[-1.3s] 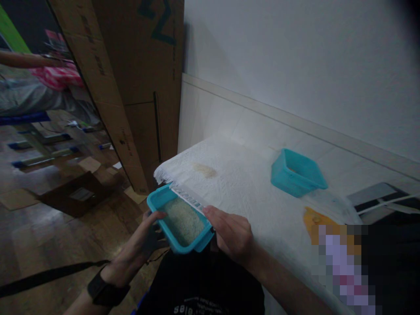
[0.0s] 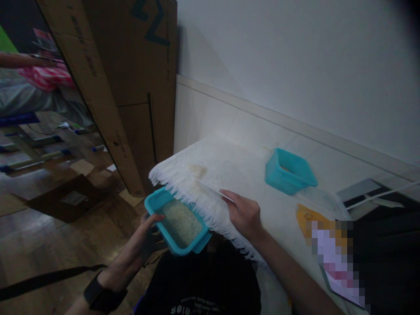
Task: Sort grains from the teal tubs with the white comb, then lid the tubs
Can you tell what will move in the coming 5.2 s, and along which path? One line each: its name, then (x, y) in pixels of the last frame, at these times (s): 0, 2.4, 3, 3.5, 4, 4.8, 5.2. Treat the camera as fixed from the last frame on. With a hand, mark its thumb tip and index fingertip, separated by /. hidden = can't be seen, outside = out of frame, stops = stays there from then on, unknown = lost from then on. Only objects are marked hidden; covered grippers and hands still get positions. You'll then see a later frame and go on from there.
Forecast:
white slotted comb scraper: (214, 193) (189, 203) (200, 159) (191, 179) (195, 175) (220, 177) (218, 198)
left hand: (167, 214)/(161, 213) (160, 211)/(154, 208) (162, 212)/(157, 211) (163, 213)/(156, 209) (162, 211)/(157, 209) (166, 215)/(158, 214) (168, 217)/(162, 217)
right hand: (230, 197)/(218, 193) (213, 210)/(198, 202) (208, 161)/(203, 159) (207, 186)/(195, 181) (200, 172)/(205, 175) (229, 183)/(224, 180) (233, 207)/(222, 204)

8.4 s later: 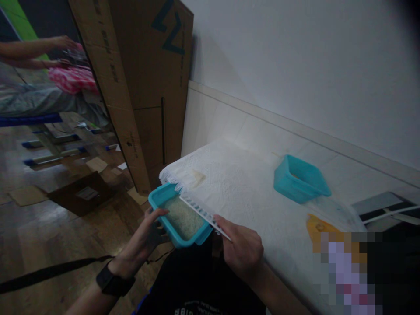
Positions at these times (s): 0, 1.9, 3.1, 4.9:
white slotted comb scraper: (203, 215) (205, 196) (192, 194) (204, 194)
right hand: (228, 228)/(211, 218) (219, 204)/(207, 199) (209, 203)/(195, 198) (216, 202)/(208, 195)

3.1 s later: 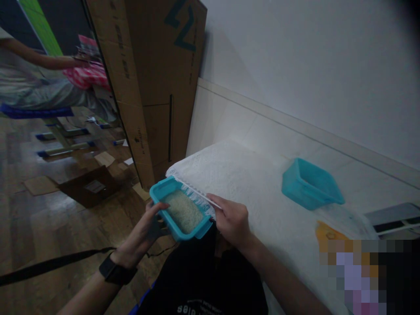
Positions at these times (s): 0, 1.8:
white slotted comb scraper: (199, 193) (211, 195)
right hand: (216, 204)/(202, 197) (224, 203)/(215, 196)

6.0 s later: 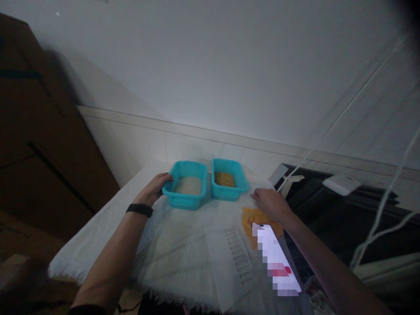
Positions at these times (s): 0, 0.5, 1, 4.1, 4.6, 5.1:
teal tub of white rice: hidden (193, 176) (193, 176) (189, 186) stops
translucent lid with teal handle: (261, 190) (261, 190) (262, 191) (191, 174) stops
right hand: (253, 197)/(254, 203) (257, 199)/(256, 204) (261, 200)/(255, 199) (196, 160)/(197, 160) (206, 156)/(204, 159) (259, 204)/(256, 201)

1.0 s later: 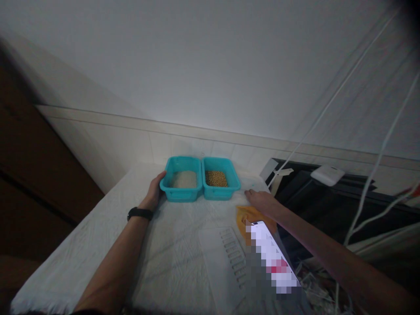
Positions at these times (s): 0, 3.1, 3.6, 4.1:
teal tub of white rice: (182, 179) (179, 190) stops
translucent lid with teal handle: (255, 188) (180, 176) stops
left hand: (169, 170)/(170, 177) (166, 167)/(166, 175) (167, 170)/(163, 180) (166, 169)/(160, 181)
right hand: (254, 197)/(248, 197) (184, 160)/(186, 161) (195, 156)/(193, 159) (251, 201)/(248, 198)

